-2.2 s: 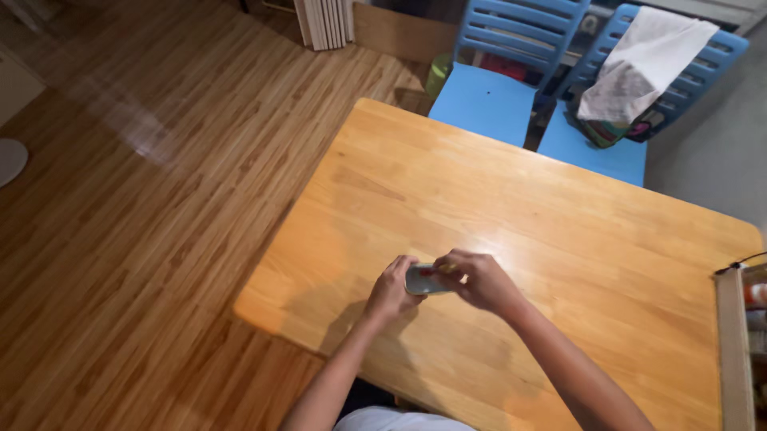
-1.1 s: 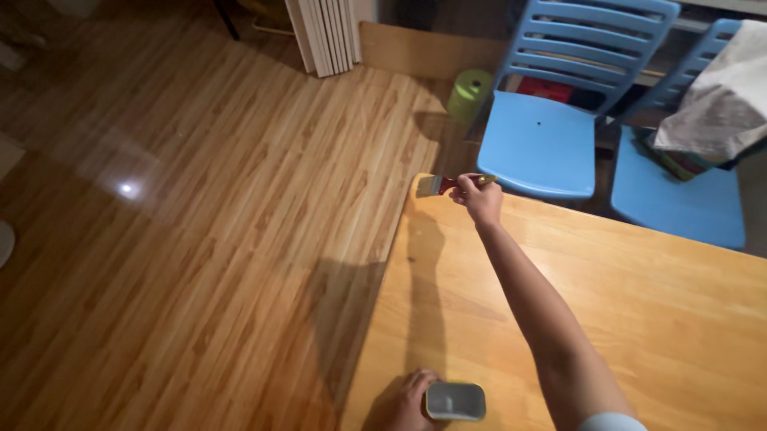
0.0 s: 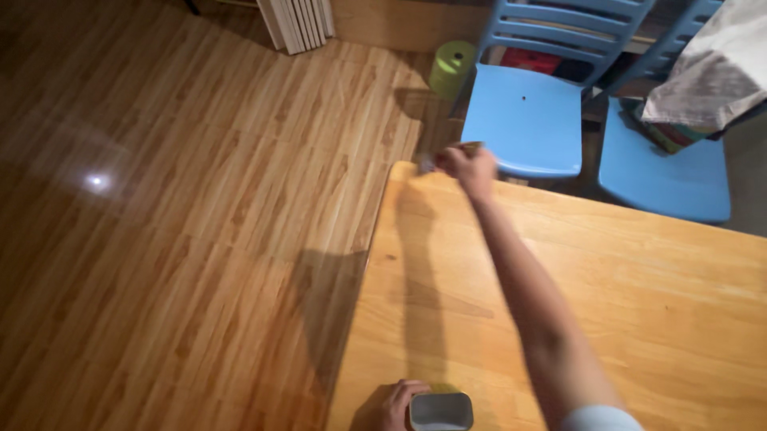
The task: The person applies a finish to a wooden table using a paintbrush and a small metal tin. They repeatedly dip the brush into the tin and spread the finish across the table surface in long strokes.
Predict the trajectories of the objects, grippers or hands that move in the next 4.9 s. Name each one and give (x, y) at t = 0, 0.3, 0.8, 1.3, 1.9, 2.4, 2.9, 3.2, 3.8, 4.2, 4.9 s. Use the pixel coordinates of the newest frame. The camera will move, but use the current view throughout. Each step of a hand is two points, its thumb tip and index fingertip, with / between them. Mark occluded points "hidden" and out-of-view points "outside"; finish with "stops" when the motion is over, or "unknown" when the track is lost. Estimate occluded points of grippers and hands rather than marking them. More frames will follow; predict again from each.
red-handled paintbrush: (439, 160) (474, 183) (439, 168) (483, 188) (407, 176) (507, 210) (492, 411) (496, 426) (444, 236) (464, 233) (510, 229)
small rectangular metal tin: (440, 412) (434, 413) (436, 413) (434, 417) (437, 410) (436, 409) (460, 383) (472, 411) outside (414, 408) (422, 416)
left hand: (425, 410)/(422, 391) (427, 419)/(417, 391) (425, 417)/(416, 391) outside/(418, 394) (422, 413)/(420, 387) (432, 426)/(421, 386) (457, 398)/(446, 360) (467, 423)/(458, 386) outside/(417, 408) (408, 423)/(402, 385) (413, 430)/(411, 391)
right hand: (452, 148)/(451, 151) (484, 168)/(481, 174) (438, 167)/(439, 162) (494, 176)/(489, 181) (415, 169)/(412, 174) (507, 206)/(506, 210) (506, 430)/(500, 417) outside/(505, 427) (460, 233)/(456, 232) (478, 224)/(474, 227) (515, 217)/(519, 220)

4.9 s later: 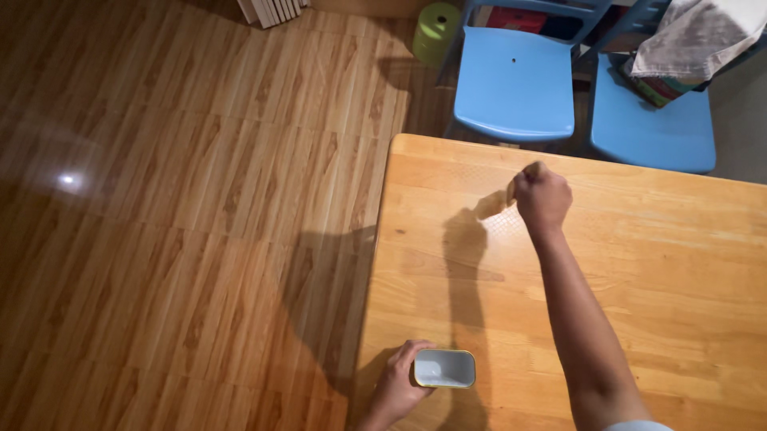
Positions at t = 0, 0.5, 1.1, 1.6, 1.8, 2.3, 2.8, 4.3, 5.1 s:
red-handled paintbrush: (516, 187) (410, 172) (459, 209) (475, 215) (531, 229) (483, 358) (491, 260) (488, 234) (463, 314)
small rectangular metal tin: (443, 369) (443, 374) (447, 381) (444, 380) (444, 369) (458, 352) (442, 365) (438, 389) (446, 375)
left hand: (436, 382)/(432, 346) (433, 388)/(428, 353) (438, 394)/(435, 357) (434, 391)/(432, 358) (440, 384)/(431, 349) (458, 366)/(445, 333) (439, 383)/(429, 348) (430, 406)/(425, 368) (438, 390)/(429, 357)
right hand: (522, 173)/(525, 176) (420, 166)/(416, 167) (460, 204)/(461, 204) (490, 206)/(483, 208) (538, 223)/(534, 224) (496, 371)/(488, 360) (508, 258)/(501, 256) (503, 225)/(497, 230) (481, 313)/(475, 307)

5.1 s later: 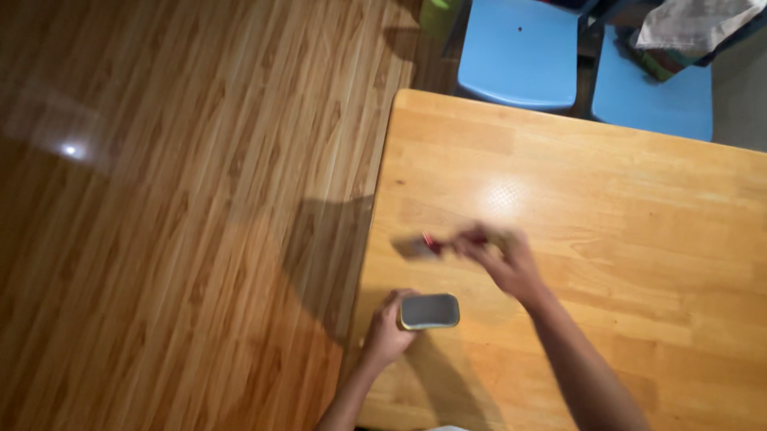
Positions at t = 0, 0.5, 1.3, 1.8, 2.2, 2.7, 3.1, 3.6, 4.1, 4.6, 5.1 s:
red-handled paintbrush: (446, 245) (454, 326) (416, 213) (411, 206) (484, 219) (502, 229) (411, 215) (455, 316) (461, 307) (453, 347) (407, 239)
small rectangular metal tin: (429, 311) (437, 321) (417, 342) (420, 342) (422, 339) (424, 338) (425, 337) (431, 315) (440, 318) (431, 318) (406, 344)
left hand: (421, 325)/(414, 294) (434, 334)/(427, 301) (408, 356)/(405, 323) (410, 354)/(409, 322) (416, 353)/(413, 319) (418, 352)/(412, 318) (414, 350)/(414, 319) (425, 329)/(420, 296) (435, 331)/(426, 298) (424, 330)/(418, 299) (400, 359)/(397, 325)
right hand: (462, 244)/(458, 241) (463, 337)/(458, 328) (428, 208)/(425, 206) (423, 203)/(420, 202) (491, 213)/(486, 213) (513, 221)/(505, 224) (409, 211)/(412, 206) (470, 325)/(464, 318) (470, 311)/(466, 303) (468, 362)/(458, 351) (422, 237)/(417, 235)

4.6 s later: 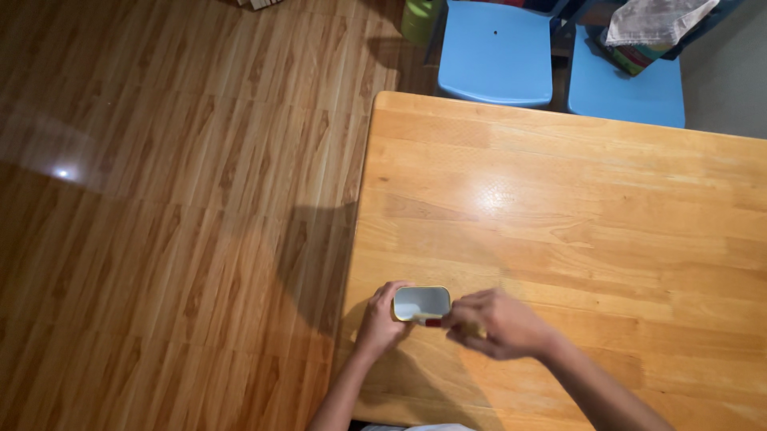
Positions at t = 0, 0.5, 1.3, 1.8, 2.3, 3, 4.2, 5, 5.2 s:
red-handled paintbrush: (441, 322) (396, 230) (418, 238) (396, 231) (464, 238) (533, 301) (474, 382) (435, 281) (467, 287)
small rectangular metal tin: (422, 303) (399, 329) (390, 331) (397, 329) (405, 332) (444, 330) (454, 349) (359, 370) (355, 371)
left hand: (415, 315)/(408, 284) (394, 345)/(389, 311) (389, 346)/(381, 312) (391, 344)/(388, 310) (407, 349)/(396, 316) (445, 347)/(431, 314) (445, 358)/(443, 327) (360, 386)/(352, 350) (357, 386)/(348, 349)
right hand: (456, 335)/(446, 326) (410, 227)/(405, 226) (431, 231)/(429, 230) (406, 226)/(403, 225) (476, 231)/(471, 229) (552, 308)/(547, 300) (492, 403)/(484, 392) (451, 279)/(447, 275) (478, 287)/(472, 284)

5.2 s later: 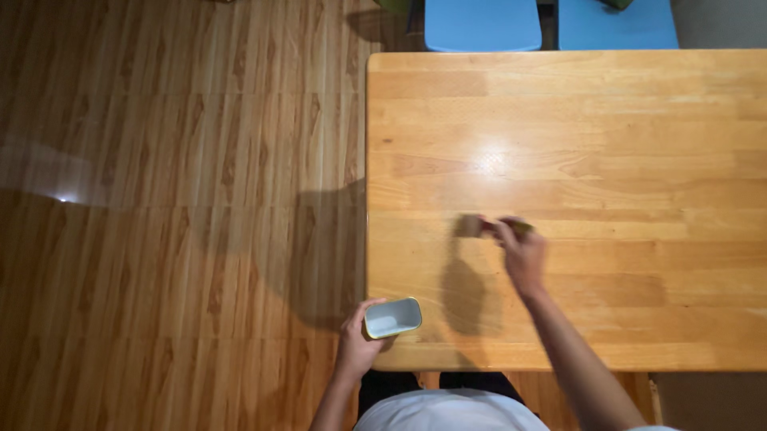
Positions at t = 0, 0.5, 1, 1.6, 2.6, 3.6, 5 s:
red-handled paintbrush: (489, 226) (512, 227) (470, 237) (471, 243) (463, 306) (469, 257) (517, 249)
small rectangular metal tin: (393, 318) (396, 315) (402, 314) (406, 313) (445, 299) (417, 311) (387, 316)
left hand: (397, 332)/(383, 299) (399, 329)/(387, 297) (398, 328)/(392, 296) (404, 328)/(397, 296) (441, 312)/(434, 282) (408, 324)/(403, 294) (392, 329)/(380, 298)
right hand: (500, 223)/(493, 223) (524, 219)/(520, 218) (481, 227)/(477, 227) (482, 236)/(479, 234) (473, 327)/(464, 311) (483, 256)/(478, 250) (523, 247)/(520, 245)

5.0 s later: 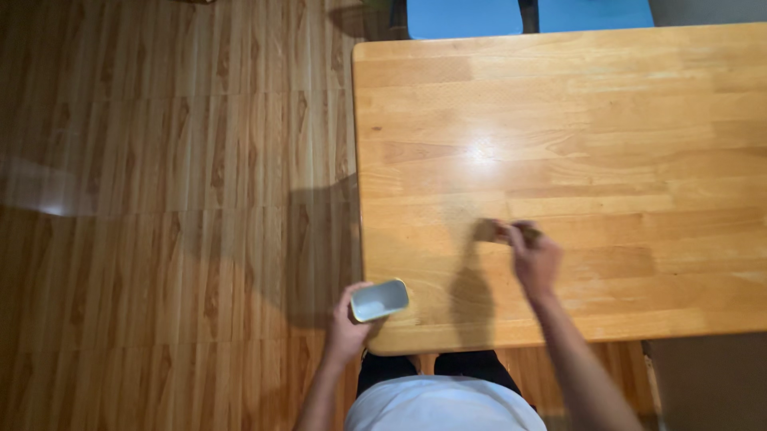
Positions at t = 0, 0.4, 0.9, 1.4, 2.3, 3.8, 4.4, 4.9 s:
red-handled paintbrush: (505, 231) (469, 244) (454, 284) (444, 295) (439, 307) (508, 276) (502, 293) (451, 290)
small rectangular metal tin: (379, 300) (368, 288) (403, 283) (434, 282) (419, 286) (349, 282) (359, 277) (371, 274)
left hand: (384, 314)/(372, 284) (373, 301)/(360, 271) (407, 298)/(395, 267) (433, 295)/(423, 264) (413, 302)/(409, 267) (352, 295)/(337, 266) (363, 292)/(348, 261) (371, 287)/(360, 258)
right hand: (510, 228)/(507, 227) (484, 238)/(479, 238) (470, 290)/(465, 281) (454, 312)/(449, 302) (453, 321)/(451, 312) (511, 277)/(511, 271) (512, 287)/(510, 284) (466, 288)/(459, 286)

